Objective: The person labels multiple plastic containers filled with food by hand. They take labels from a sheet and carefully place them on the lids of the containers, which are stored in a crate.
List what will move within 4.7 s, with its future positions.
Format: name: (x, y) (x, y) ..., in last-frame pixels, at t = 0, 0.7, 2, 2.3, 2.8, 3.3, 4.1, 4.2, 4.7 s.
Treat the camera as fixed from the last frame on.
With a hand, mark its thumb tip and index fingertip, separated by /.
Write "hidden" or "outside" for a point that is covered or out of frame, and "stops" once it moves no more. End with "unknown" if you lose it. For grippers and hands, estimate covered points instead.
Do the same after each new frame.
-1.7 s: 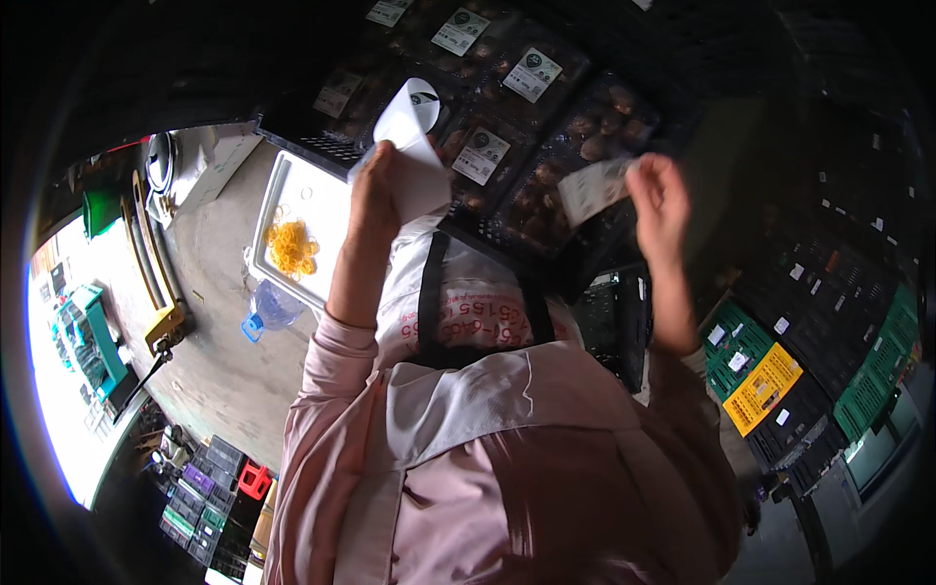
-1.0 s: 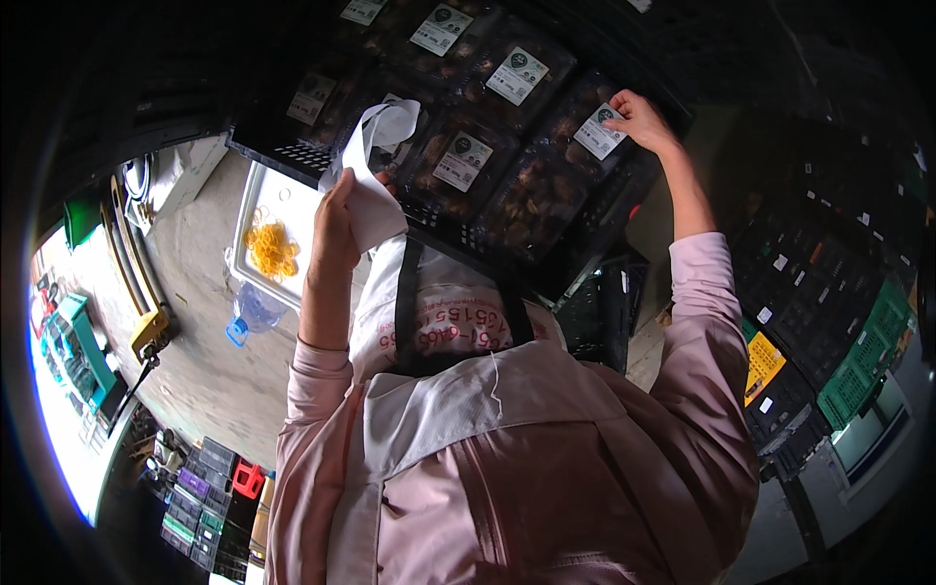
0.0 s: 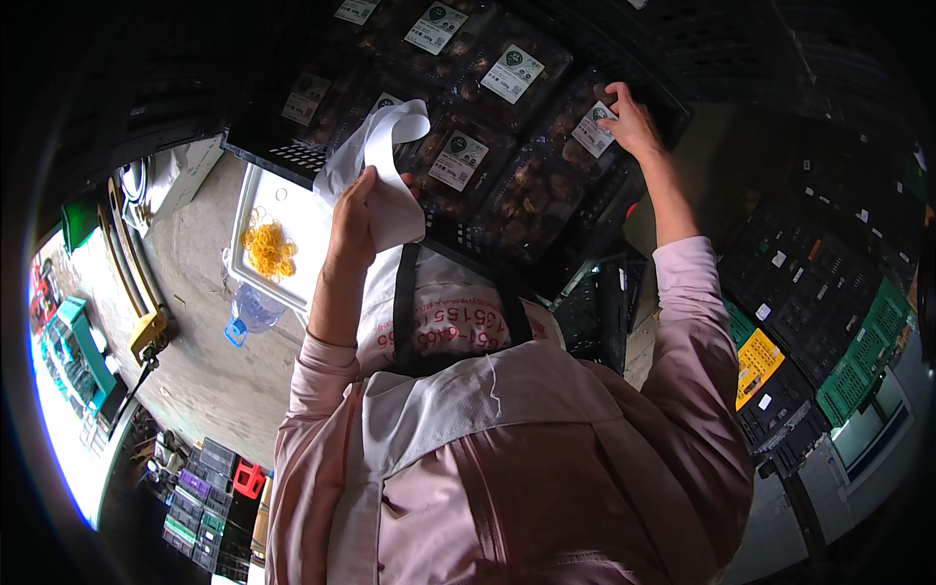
white label backing strip: (385, 175) (389, 175) (430, 180) (406, 168) (399, 181) (399, 176) (350, 187) (304, 200) (272, 233)
printed sticker label: hidden hidden (448, 246) (438, 249) (434, 277) (438, 265) (554, 251) (577, 201) (537, 202)
left hand: (370, 166)/(395, 171) (376, 165)/(400, 170) (462, 269)/(468, 249) (448, 260)/(445, 247) (422, 238)/(457, 238) (433, 246)/(452, 221) (305, 190)/(338, 144) (259, 205)/(275, 148) (226, 247)/(255, 194)
right hand: (603, 120)/(609, 95) (570, 118)/(571, 125) (462, 237)/(468, 215) (452, 244)/(455, 232) (447, 245)/(446, 237) (453, 247)/(449, 237) (593, 217)/(604, 209) (599, 181)/(608, 165) (536, 192)/(540, 173)

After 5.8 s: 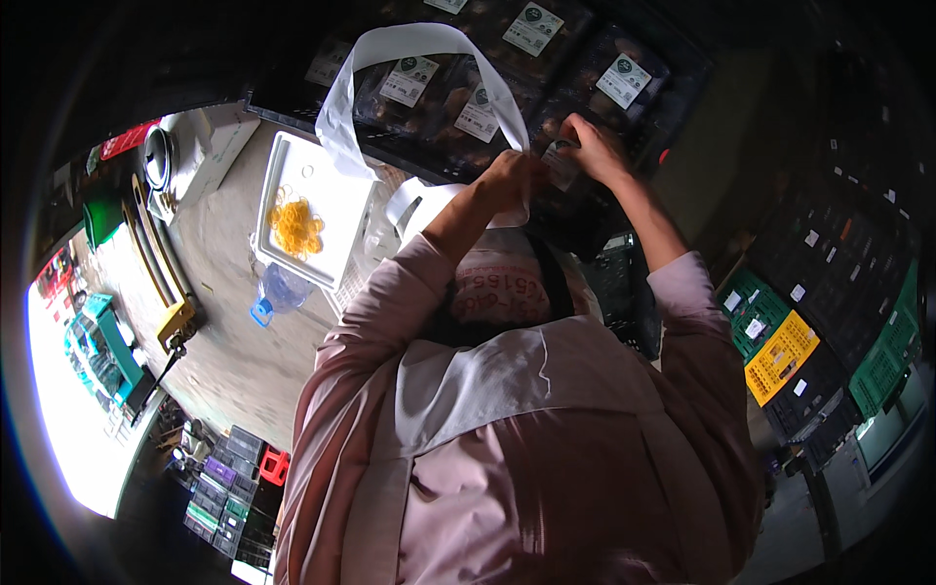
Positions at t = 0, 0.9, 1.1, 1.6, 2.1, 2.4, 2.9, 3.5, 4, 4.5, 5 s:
white label backing strip: (475, 66) (477, 59) (476, 62) (441, 70) (393, 91) (341, 68) (280, 45) (371, 103) (356, 87) (352, 95) (251, 37)
printed sticker label: (560, 164) (563, 161) (563, 161) (555, 158) (616, 267) (604, 312) (556, 282) hidden hidden hidden (574, 284)
clear plastic food container: (560, 164) (560, 164) (560, 164) (552, 156) (625, 248) (605, 309) (556, 281) hidden hidden hidden (574, 283)
clear plastic food container: (477, 114) (477, 114) (477, 114) (477, 114) (477, 114) (477, 114) (477, 114) (477, 114) (472, 114) (657, 249) (614, 281)
left hand: (538, 164)/(547, 171) (536, 156)/(547, 170) (539, 156)/(547, 165) (447, 136)/(474, 156) (433, 140)/(433, 153) (332, 121)/(356, 92) (291, 90)/(292, 48) (411, 138)/(422, 132) (402, 123)/(408, 121) (354, 142)/(380, 104) (242, 76)/(252, 50)
right hand: (562, 152)/(567, 134) (577, 139)/(584, 111) (574, 158)/(606, 137) (561, 159)/(558, 158) (630, 280)/(642, 250) (609, 318)/(611, 312) (560, 284)/(556, 285) (519, 116)/(527, 118) (480, 114)/(486, 110) (654, 276)/(665, 235) (617, 290)/(618, 286)

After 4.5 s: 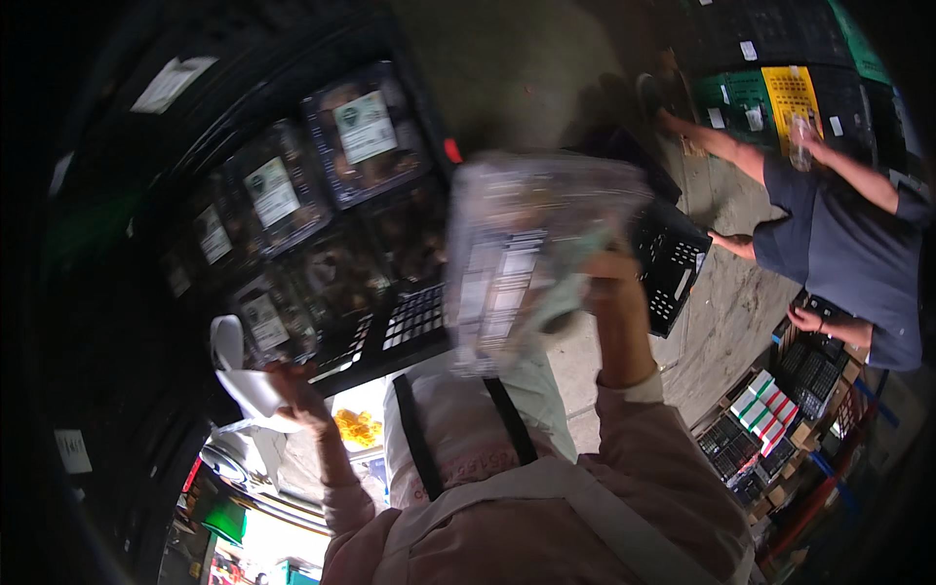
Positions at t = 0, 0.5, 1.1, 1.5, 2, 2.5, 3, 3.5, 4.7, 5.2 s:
white label backing strip: (246, 380) (167, 405) (215, 381) (254, 354) (262, 335) (246, 353) (172, 348) hidden (259, 352) (253, 355)
printed sticker label: (364, 127) (364, 127) (364, 127) (364, 127) (361, 141) (375, 246) (637, 282) (603, 282) hidden hidden
clear plastic food container: (534, 256) (606, 224) (594, 211) stops
clear plastic food container: (364, 133) (364, 133) (364, 133) (364, 133) (360, 144) (354, 231) (636, 280) (603, 281) hidden hidden
clear plastic food container: (275, 192) (275, 192) (275, 192) (275, 192) (275, 192) hidden hidden hidden (307, 168) (290, 182)
left hand: (279, 407)/(269, 357) (189, 432)/(179, 401) (239, 385)/(242, 371) (298, 347)/(313, 344) (317, 334)/(336, 341) (283, 350)/(288, 339) (193, 362)/(194, 350) (155, 376)/(155, 365) (305, 347)/(312, 339) (305, 359)/(308, 347)
right hand: (579, 262)/(553, 196) (618, 224)/(617, 217) (636, 212)/(636, 205) (369, 146)/(410, 113) (385, 126)/(394, 135) (398, 230)/(396, 167) (635, 288)/(635, 279) (603, 289)/(599, 283) (304, 170)/(327, 165) (287, 195)/(291, 179)

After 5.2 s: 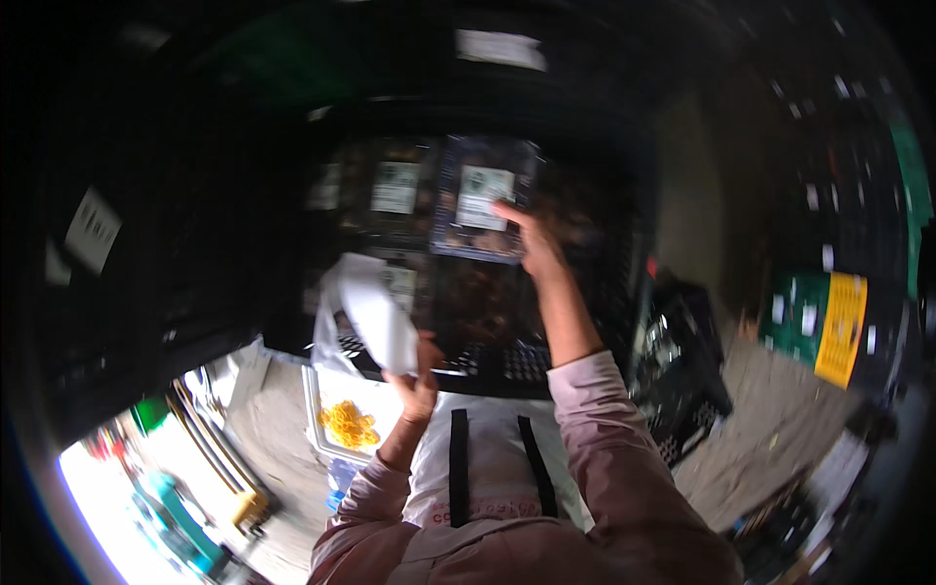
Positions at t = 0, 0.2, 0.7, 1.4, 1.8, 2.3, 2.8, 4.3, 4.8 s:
white label backing strip: (370, 314) (334, 328) (260, 265) (292, 305) (314, 329) (371, 338) (365, 337) (218, 290) (329, 359)
clear plastic food container: (484, 199) (499, 237) (678, 391) (667, 378) hidden hidden hidden (677, 369) (677, 369)
clear plastic food container: (393, 189) (393, 189) (393, 189) (393, 189) (393, 189) (403, 189) (409, 182) (684, 391) hidden
left hand: (424, 347)/(427, 339) (379, 340)/(371, 323) (267, 288)/(269, 278) (268, 260)/(268, 255) (348, 339)/(350, 326) (433, 363)/(437, 352) (420, 364)/(427, 350) (264, 278)/(259, 265) (368, 370)/(371, 354)
right hand: (493, 211)/(494, 199) (560, 284)/(555, 230) (684, 400)/(681, 389) (671, 378)/(677, 376) (675, 354)/(694, 329) (412, 187)/(427, 187) (409, 179)/(422, 162) (696, 390)/(702, 394) (463, 284)/(470, 251)

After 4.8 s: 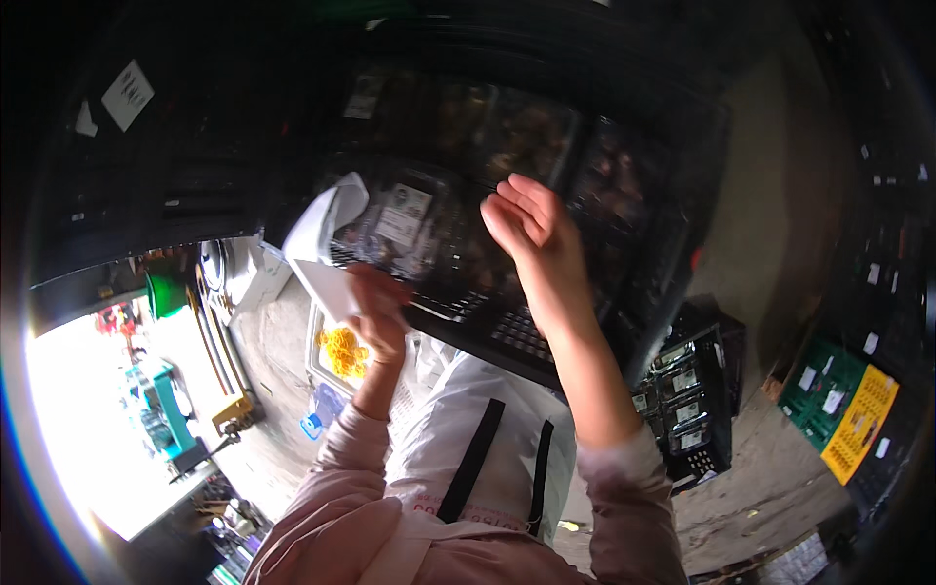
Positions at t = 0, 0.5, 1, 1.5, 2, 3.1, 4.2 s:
white label backing strip: (319, 256) (358, 260) (337, 246) (306, 192) (150, 117) (326, 228) (236, 321)
clear plastic food container: (401, 216) (396, 204) (435, 182) (713, 467) (643, 453) hidden hidden
clear plastic food container: (343, 194) (343, 194) hidden hidden hidden hidden (364, 188)
left hand: (356, 280)/(368, 265) (407, 309)/(436, 303) (376, 300)/(400, 279) (314, 216)/(334, 199) (160, 131)/(159, 118) (351, 268)/(366, 254) (213, 358)/(232, 326)
right hand: (489, 209)/(511, 179) (424, 204)/(431, 200) (456, 190)/(466, 170) (698, 484)/(721, 455) (635, 454)/(643, 449) (686, 272)/(706, 240) (377, 168)/(380, 166)

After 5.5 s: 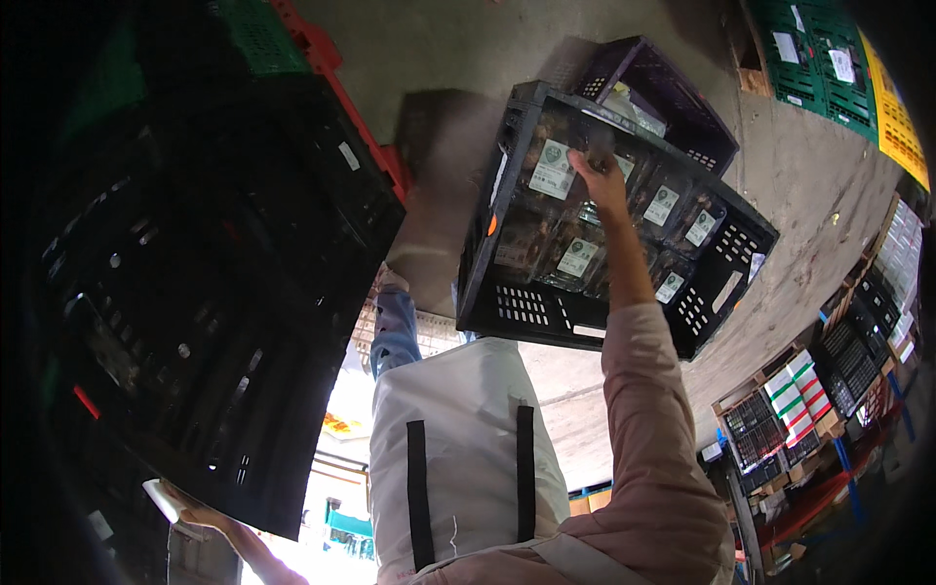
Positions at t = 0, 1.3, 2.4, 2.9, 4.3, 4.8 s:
white label backing strip: (162, 499) (236, 472) (180, 470) (153, 478) (166, 547) (220, 566)
clear plastic food container: hidden (122, 342) (617, 398) (525, 260) hidden hidden
left hand: (174, 504)/(159, 476) (234, 462)/(226, 460) (183, 462)/(178, 440) (156, 467)/(154, 456) (222, 562)/(214, 546) (233, 560)/(237, 554)
right hand: (572, 156)/(586, 151) (122, 323)/(138, 294) (655, 364)/(665, 301) (537, 261)/(546, 251) (154, 558)/(157, 549) (220, 582)/(205, 578)

